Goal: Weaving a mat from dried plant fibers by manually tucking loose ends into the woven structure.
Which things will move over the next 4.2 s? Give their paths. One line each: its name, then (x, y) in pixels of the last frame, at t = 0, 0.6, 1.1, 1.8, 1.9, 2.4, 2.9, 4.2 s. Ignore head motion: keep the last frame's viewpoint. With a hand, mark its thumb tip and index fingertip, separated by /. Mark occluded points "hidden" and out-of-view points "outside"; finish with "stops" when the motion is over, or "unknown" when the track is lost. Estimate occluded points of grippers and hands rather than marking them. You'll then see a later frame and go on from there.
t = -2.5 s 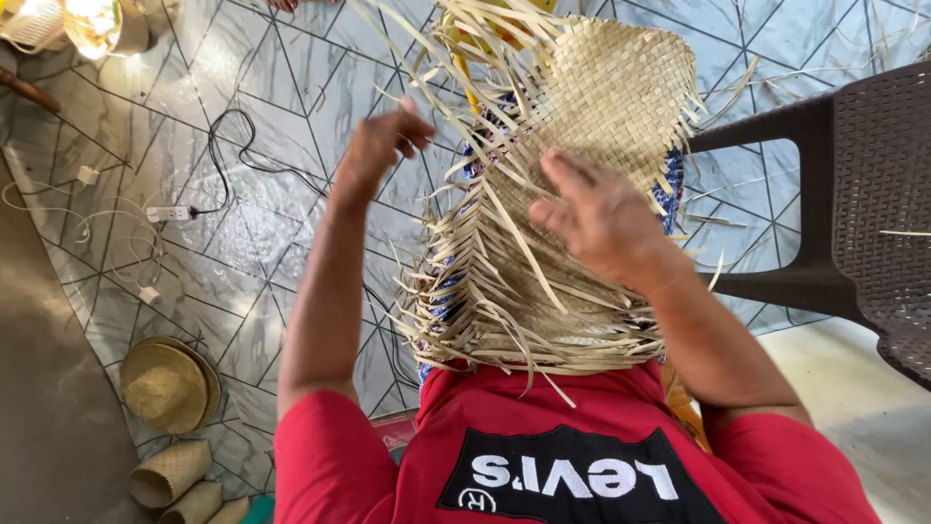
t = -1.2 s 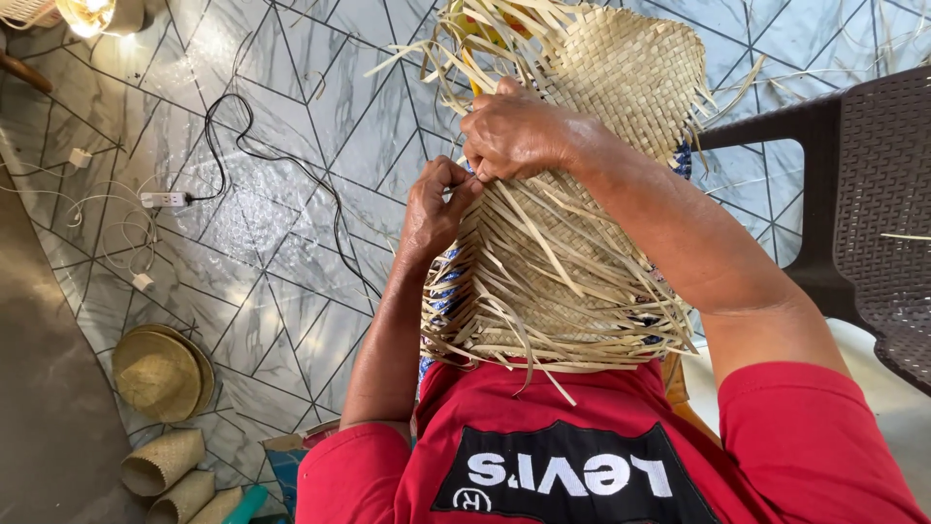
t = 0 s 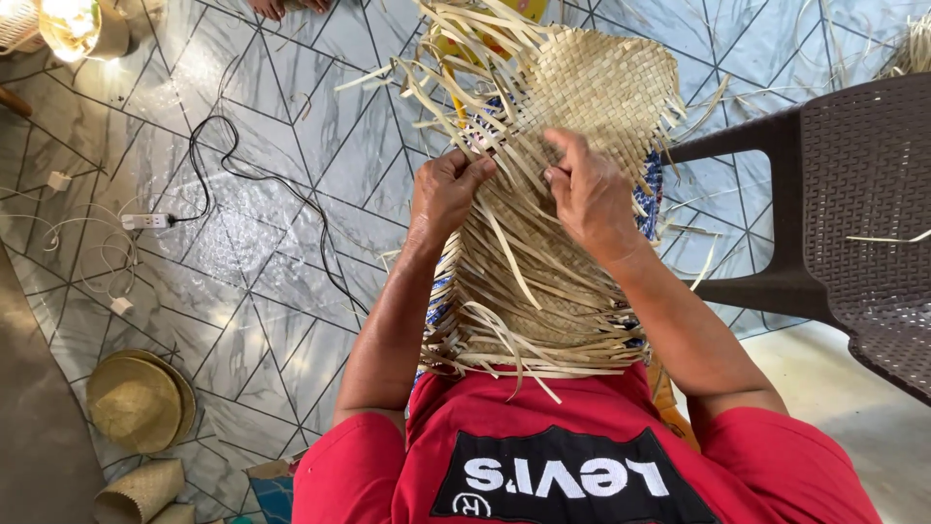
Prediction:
left hand: (493, 163)/(485, 180) (483, 159)/(476, 180) (443, 133)/(454, 157) (341, 138)/(322, 134) (289, 121)/(264, 125) (507, 142)/(472, 161) (504, 140)/(490, 165) (369, 111)/(416, 103)
right hand: (553, 164)/(553, 132) (558, 176)/(552, 168) (554, 114)/(555, 123) (509, 114)/(502, 128) (508, 117)/(507, 124) (504, 120)/(524, 109) (499, 161)/(524, 142) (537, 121)/(515, 126)

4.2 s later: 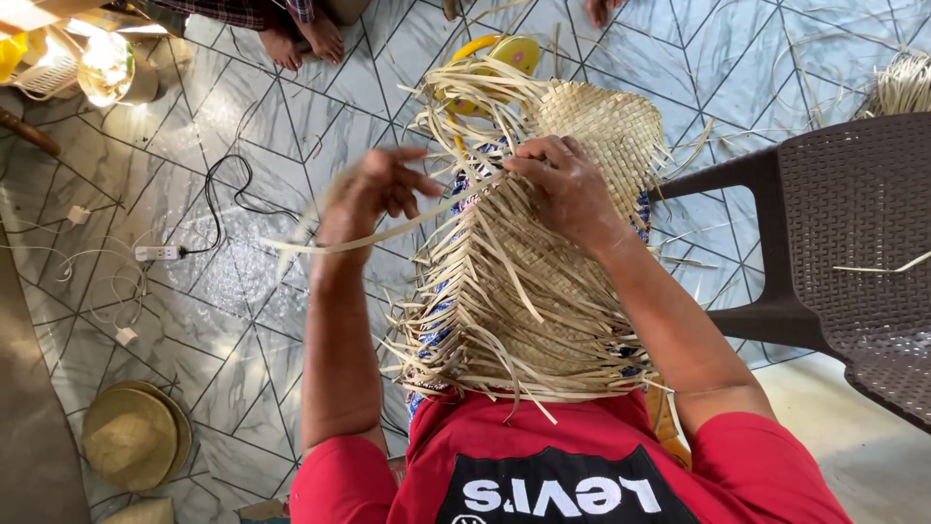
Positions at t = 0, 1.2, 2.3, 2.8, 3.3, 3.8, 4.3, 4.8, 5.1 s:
woven straw mat: (547, 245) (548, 242) (546, 227) (534, 249) (553, 242) (555, 226) (535, 219) (549, 222) (547, 220)
left hand: (381, 157)/(421, 150) (491, 189)/(475, 196) (477, 195)/(475, 194) (486, 200)/(484, 198) (498, 212)/(491, 215) (479, 210)/(483, 219) (471, 207)/(470, 207) stops
right hand: (530, 169)/(510, 173) (539, 171)/(511, 169) (548, 385)/(540, 378) (545, 362)/(542, 364) (722, 310)/(700, 330) (652, 163)/(640, 164) (509, 150)/(507, 149) (492, 170)/(516, 150) (484, 174)/(512, 150)

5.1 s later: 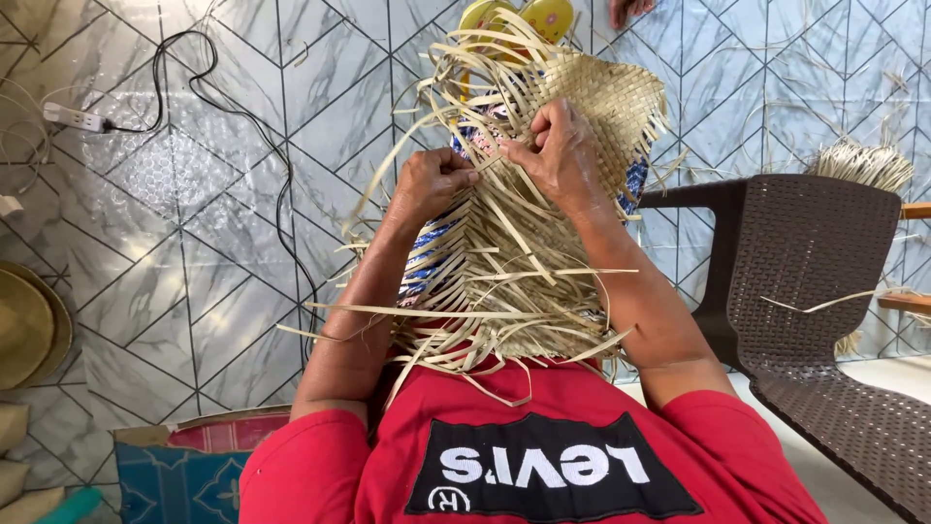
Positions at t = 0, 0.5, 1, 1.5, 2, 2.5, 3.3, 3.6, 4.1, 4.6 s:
right hand: (501, 145)/(536, 129) (502, 144)/(535, 127) (493, 165)/(499, 175) (492, 184)/(506, 187) (475, 150)/(481, 157) (501, 105)/(508, 110) (495, 139)/(520, 130) (509, 131)/(532, 126) (534, 101)/(546, 108) (500, 146)/(499, 150)

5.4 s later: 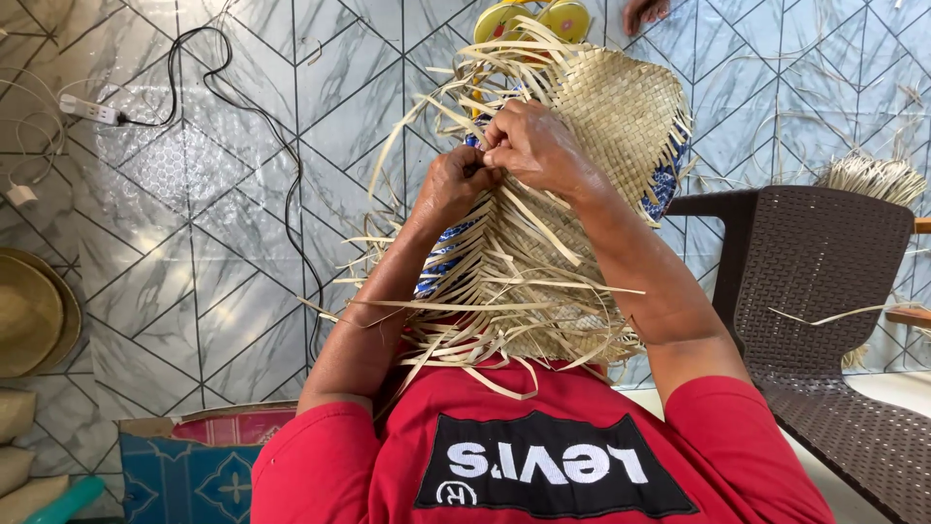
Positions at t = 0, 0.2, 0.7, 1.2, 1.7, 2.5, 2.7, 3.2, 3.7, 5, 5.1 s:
left hand: (495, 175)/(493, 173) (493, 178)/(495, 176) (491, 168)/(489, 177) (495, 171)/(486, 182) (499, 173)/(489, 175) (502, 174)/(492, 182) (500, 168)/(496, 175) (503, 164)/(496, 168) (501, 168)/(492, 173) (498, 150)/(500, 166) (506, 154)/(503, 167)
right hand: (488, 162)/(499, 153) (497, 187)/(514, 181) (514, 195)/(518, 199) outside/(610, 17) (513, 100)/(509, 78) (654, 213)/(632, 205) (535, 179)/(544, 181) (512, 155)/(516, 174) (499, 113)/(512, 119) (547, 141)/(548, 131) (538, 154)/(548, 166)

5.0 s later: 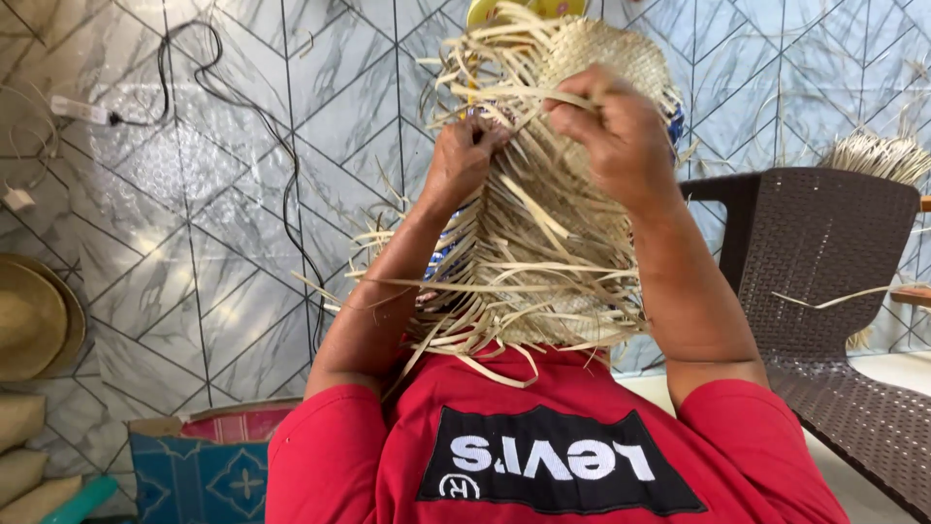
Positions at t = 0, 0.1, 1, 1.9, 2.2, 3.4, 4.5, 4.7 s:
left hand: (498, 132)/(500, 149) (506, 137)/(504, 150) (503, 147)/(496, 150) (507, 141)/(498, 147) (509, 148)/(510, 148) (511, 151)/(506, 153) (506, 128)/(498, 138) (503, 132)/(506, 130)
right hand: (547, 120)/(548, 109) (539, 135)/(549, 147) (514, 109)/(521, 115) (517, 154)/(533, 152) (536, 138)/(548, 149) (500, 86)/(493, 93) (546, 113)/(544, 99) (536, 138)/(539, 145)

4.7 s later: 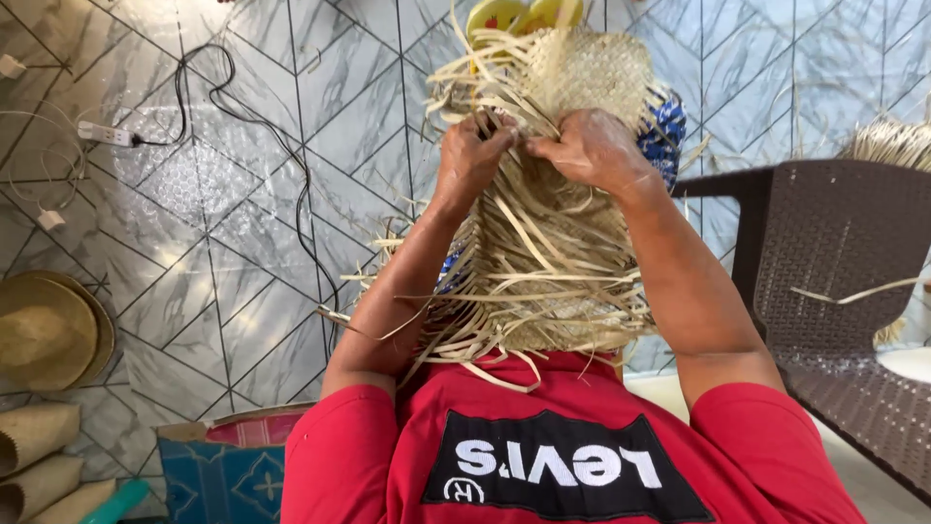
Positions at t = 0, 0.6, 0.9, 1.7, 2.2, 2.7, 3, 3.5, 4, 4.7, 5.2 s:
woven straw mat: (556, 195) (562, 205) (559, 200) (557, 200) (563, 207) (574, 213) (572, 217) (562, 212) (565, 209) (558, 206) (558, 205)
left hand: (507, 136)/(510, 133) (510, 155)/(500, 156) (520, 135)/(500, 144) (517, 131)/(506, 136) (515, 142)/(517, 147) (538, 151)/(533, 148) (535, 164)/(526, 155) (461, 77)/(460, 69) outside (490, 181)/(489, 181) (477, 186)/(471, 189)
right hand: (543, 139)/(546, 145) (484, 88)/(495, 103) (537, 114)/(523, 120) (534, 168)/(541, 160) (697, 205)/(731, 114) unknown

